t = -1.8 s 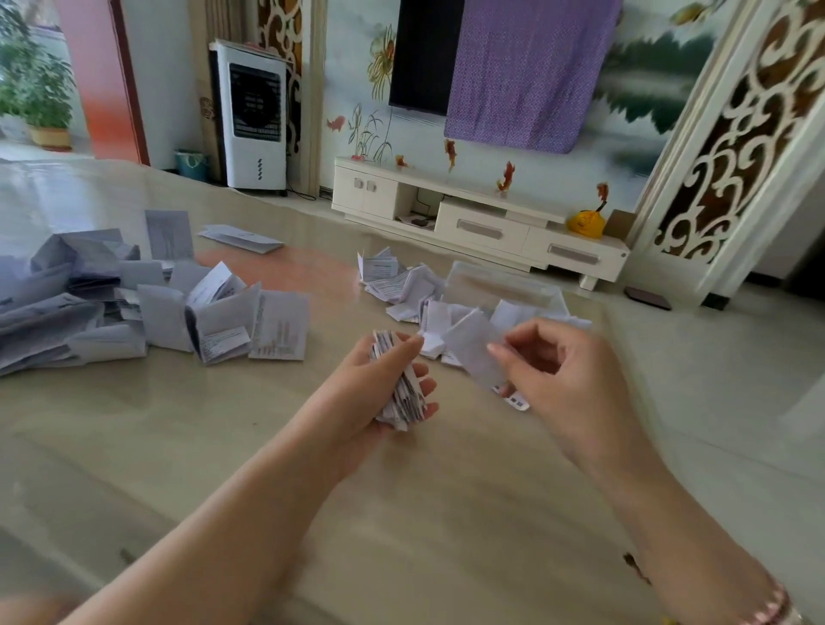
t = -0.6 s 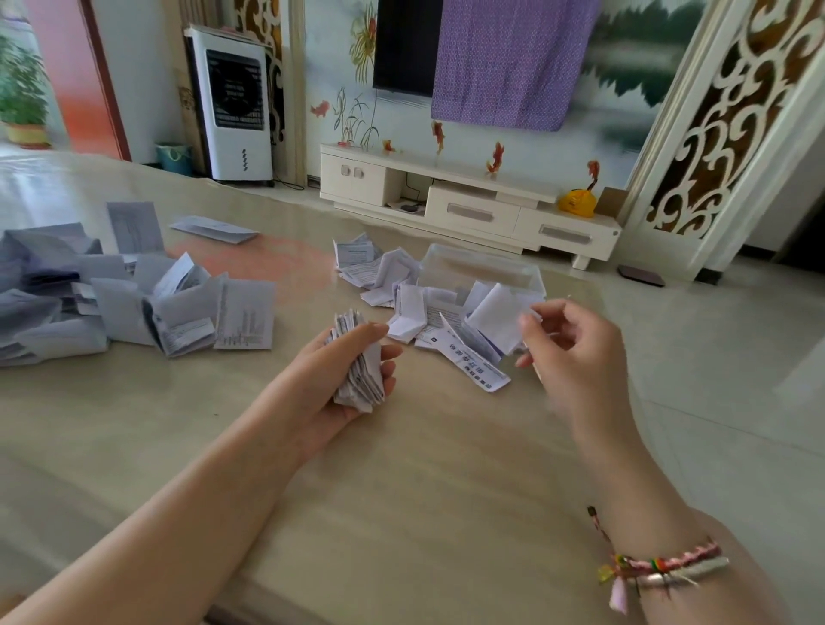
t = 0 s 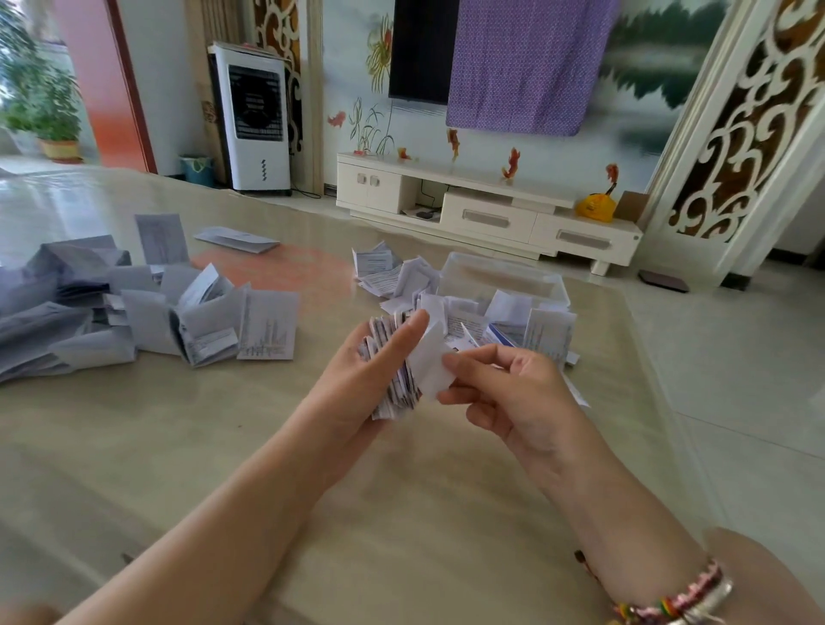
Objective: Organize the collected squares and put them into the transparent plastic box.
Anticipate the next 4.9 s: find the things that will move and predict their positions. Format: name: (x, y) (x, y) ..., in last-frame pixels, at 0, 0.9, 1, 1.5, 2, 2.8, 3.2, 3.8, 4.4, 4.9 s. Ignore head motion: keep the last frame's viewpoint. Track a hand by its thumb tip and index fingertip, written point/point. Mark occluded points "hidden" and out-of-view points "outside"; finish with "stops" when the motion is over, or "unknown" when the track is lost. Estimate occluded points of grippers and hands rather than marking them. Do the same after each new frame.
stack of folded paper squares: (392, 369) (383, 373) (381, 373) (383, 378) (395, 388) (370, 372) (367, 371) (382, 368) (366, 367) (380, 373)
folded printed paper square: (548, 335) (548, 335) (561, 335) (478, 373) (431, 381) hidden hidden hidden hidden hidden
folded paper with blue stripe: (500, 336) (500, 336) (500, 336) (500, 336) (500, 336) (500, 336) (495, 323) (407, 368) hidden hidden
long folded paper with bold print: (487, 379) (487, 379) (487, 379) (487, 379) (487, 379) (487, 379) (487, 379) (480, 374) (477, 371) (429, 380)
left hand: (427, 313)/(432, 329) (408, 335)/(412, 324) (407, 335)/(411, 322) (418, 336)/(418, 329) (421, 329)/(434, 346) (399, 332)/(394, 321) (407, 329)/(393, 325) (413, 322)/(411, 307) (395, 323)/(388, 308) (424, 349)/(406, 322)
right hand: (441, 363)/(451, 366) (524, 404)/(536, 360) (540, 397)/(547, 358) (490, 365)/(474, 353) (430, 369)/(424, 376) (503, 343)/(475, 339) (535, 333)/(505, 319) (422, 372)/(400, 352) (518, 372)/(507, 368) (450, 374)/(435, 383)

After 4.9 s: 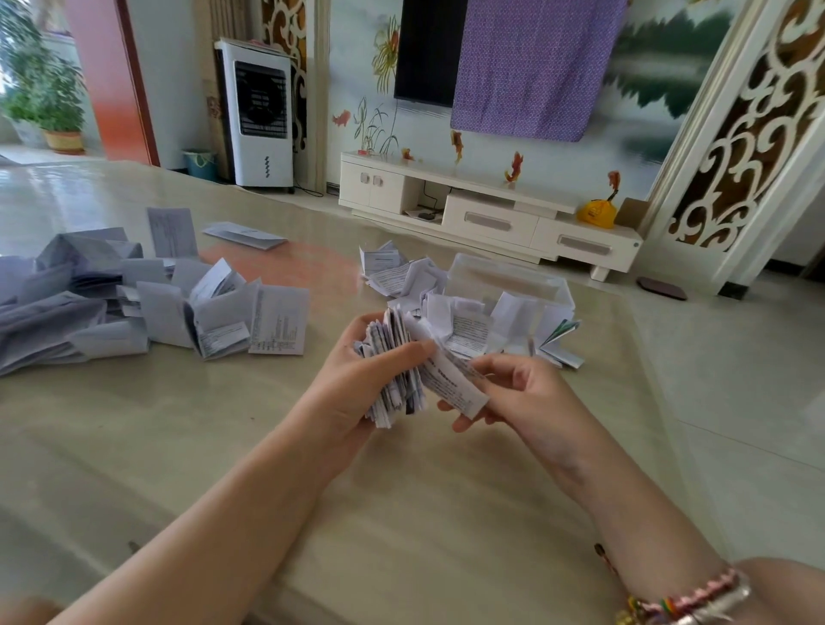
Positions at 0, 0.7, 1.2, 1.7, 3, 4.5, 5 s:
stack of folded paper squares: (392, 370) (410, 393) (400, 373) (405, 387) (353, 362) (338, 365) (360, 362)
long folded paper with bold print: (447, 375) (466, 358) hidden hidden hidden hidden hidden
folded white paper square: (437, 314) (437, 314) (437, 314) (437, 314) (364, 335) hidden hidden
folded paper with fine print: (469, 327) (469, 327) (469, 327) hidden hidden (430, 324) (420, 334)
left hand: (436, 346)/(418, 320) (464, 366)/(456, 342) (435, 339)/(432, 321) (443, 386)/(417, 364) (366, 296)/(391, 318) (382, 329)/(369, 322) (400, 349)/(422, 312)
right hand: (460, 372)/(445, 381) (452, 367)/(442, 356) (476, 355)/(465, 330) (463, 334)/(450, 322) (372, 335)/(362, 329) (444, 331)/(450, 339) (426, 331)/(430, 330)

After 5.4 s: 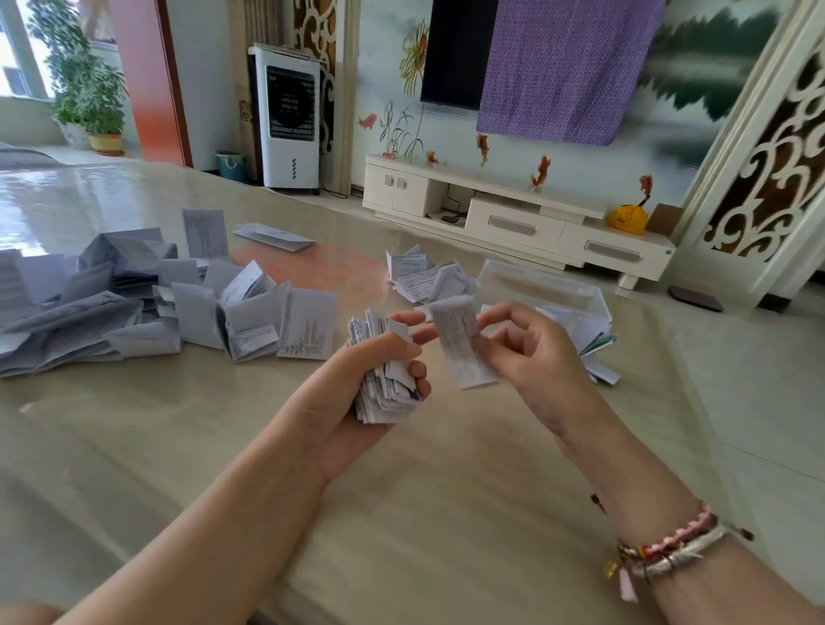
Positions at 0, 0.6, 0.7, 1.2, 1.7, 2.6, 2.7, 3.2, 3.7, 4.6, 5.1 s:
stack of folded paper squares: (384, 370) (385, 376) (385, 374) (385, 376) (379, 368) (407, 384) (405, 384) (379, 370) (410, 385) (366, 359) (396, 361)
folded paper with fine print: (462, 340) (431, 354) (431, 347) (426, 356) (409, 356) hidden hidden hidden hidden hidden hidden
folded white paper strip: (495, 317) (495, 317) (495, 317) (490, 340) (484, 360) (470, 382) (470, 383) (433, 376) (438, 370) hidden hidden
small folded printed paper: hidden hidden hidden (458, 310) (458, 310) (458, 310) (458, 310) (458, 310) (458, 310) (428, 312) (427, 352)
left hand: (425, 353)/(435, 321) (426, 360)/(434, 343) (425, 358)/(431, 339) (429, 366)/(424, 339) (418, 352)/(416, 320) (461, 369)/(466, 358) (456, 362)/(457, 358) (406, 329)/(412, 313) (455, 349)/(457, 346) (407, 305)/(379, 323) (424, 328)/(418, 322)
right hand: (468, 336)/(468, 334) (457, 345)/(414, 326) (468, 335)/(429, 315) (506, 339)/(483, 334) (514, 343)/(493, 327) (437, 356)/(445, 335) (426, 354)/(436, 327) (443, 366)/(435, 361) (441, 354)/(431, 336) (432, 317)/(435, 312) (500, 352)/(468, 339)

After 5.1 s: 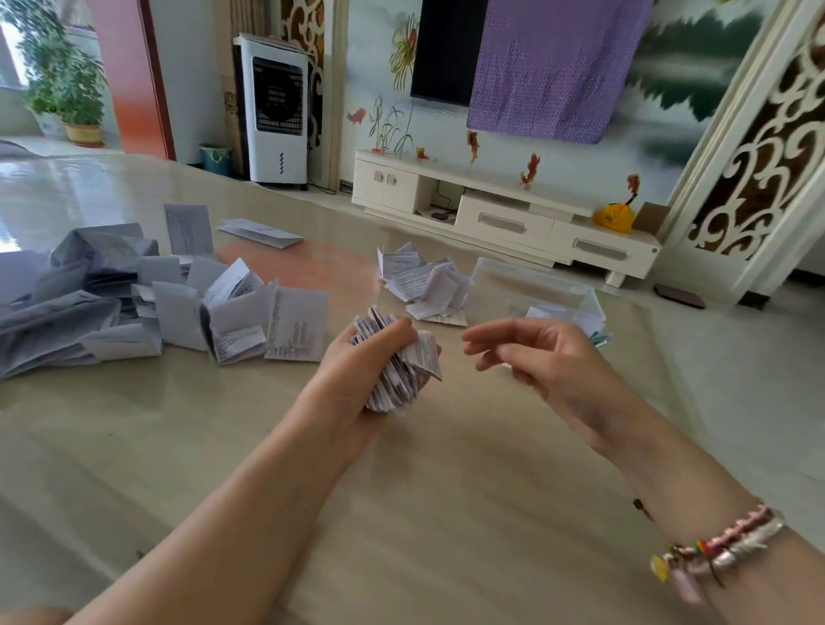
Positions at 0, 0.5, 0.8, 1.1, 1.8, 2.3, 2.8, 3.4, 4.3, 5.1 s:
stack of folded paper squares: (389, 363) (394, 372) (392, 371) (389, 370) (401, 384) (420, 387) (421, 382) (426, 387) (432, 386) (421, 382)
folded white paper square: hidden (530, 341) (540, 333) (452, 349) (431, 377) hidden hidden hidden hidden hidden
folded paper with green stripe: (599, 339) (599, 339) (599, 339) (599, 339) (599, 339) (585, 359) (552, 349) (500, 370) (465, 367) hidden
folded white paper square: hidden hidden hidden hidden (583, 334) (583, 334) (583, 334) (580, 340) (577, 346) (500, 323)
left hand: (419, 329)/(413, 323) (423, 336)/(419, 332) (420, 338)/(410, 329) (420, 336)/(409, 328) (445, 342)/(443, 336) (465, 367)/(450, 355) (465, 358)/(452, 341) (470, 347)/(472, 358) (468, 363)/(474, 358) (453, 338)/(453, 343)
right hand: (497, 353)/(464, 340) (507, 364)/(514, 351) (526, 350)/(524, 365) (475, 322)/(458, 331) (424, 351)/(440, 330) (594, 366)/(574, 352) (573, 343)/(562, 344) (504, 353)/(515, 336) (581, 346)/(577, 346) (519, 324)/(504, 339)

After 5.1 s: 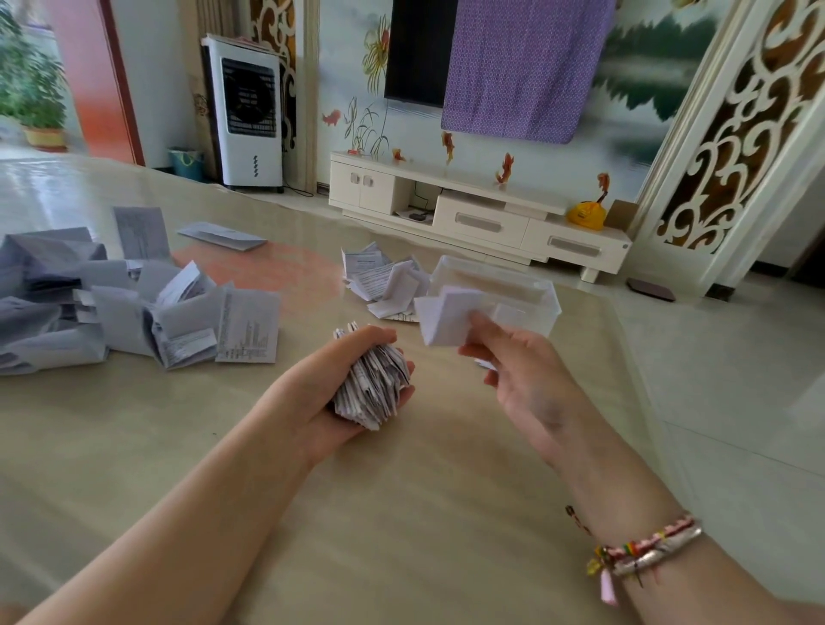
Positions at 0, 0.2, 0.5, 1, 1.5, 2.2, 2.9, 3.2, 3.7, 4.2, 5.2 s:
stack of folded paper squares: (371, 379) (372, 380) (362, 375) (365, 364) (361, 371) (361, 372) (360, 372) (354, 371) (340, 369) (330, 355) (299, 351)
folded white paper square: (449, 317) (427, 361) (431, 338) (401, 351) (385, 359) hidden hidden hidden hidden hidden hidden
folded white paper square: (508, 318) (508, 318) (508, 318) (508, 318) (508, 318) (437, 308) (381, 361) hidden hidden hidden hidden
small folded off-white paper: (469, 323) (469, 323) (469, 323) (469, 323) (469, 323) (469, 323) (469, 323) (469, 323) (428, 305) (359, 310) hidden
folded white paper square: (401, 287) (401, 287) (401, 287) (401, 287) (401, 287) (401, 287) (401, 287) (401, 287) (401, 287) (401, 287) (381, 309)
left hand: (402, 334)/(403, 339) (398, 333)/(411, 334) (391, 329)/(387, 336) (394, 304)/(405, 307) (387, 334)/(388, 324) (390, 327)/(386, 325) (390, 343)/(388, 322) (384, 341)/(383, 324) (370, 335)/(362, 322) (359, 299)/(367, 308) (321, 312)/(326, 301)
right hand: (466, 318)/(453, 333) (430, 342)/(409, 352) (423, 364)/(418, 333) (397, 349)/(421, 313) (517, 347)/(509, 345) (453, 319)/(440, 324) (455, 325)/(453, 331) (477, 324)/(465, 323) (461, 350)/(438, 320) (379, 337)/(375, 337) (404, 278)/(397, 273)

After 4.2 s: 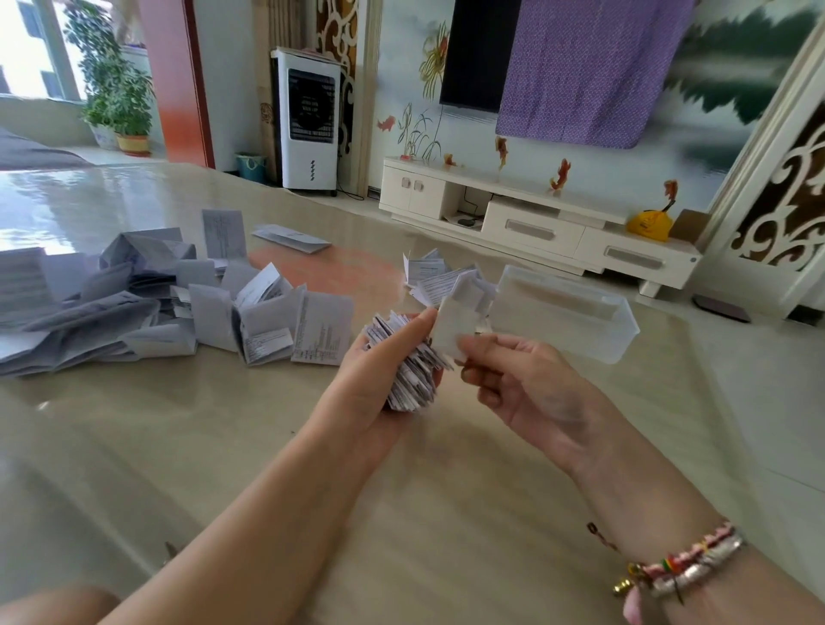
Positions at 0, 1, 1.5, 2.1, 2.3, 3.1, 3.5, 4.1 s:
stack of folded paper squares: (405, 363) (373, 357) (371, 367) (377, 367) (371, 371) (363, 367) (361, 367) (371, 370)
folded white paper square: (472, 289) (453, 316) (441, 333) (410, 358) (397, 354) hidden hidden hidden
narrow folded white paper: hidden hidden hidden (449, 314) (456, 313) (376, 298) (375, 304) (394, 350)
left hand: (439, 310)/(440, 319) (397, 320)/(399, 309) (403, 323)/(400, 325) (411, 337)/(424, 331) (403, 339)/(410, 326) (372, 318)/(392, 317) (376, 318)/(388, 323) (400, 338)/(409, 321)
right hand: (458, 350)/(451, 349) (469, 287)/(462, 282) (444, 322)/(434, 316) (423, 321)/(431, 295) (472, 311)/(470, 309) (383, 328)/(376, 319) (393, 340)/(369, 326) (399, 333)/(425, 296)

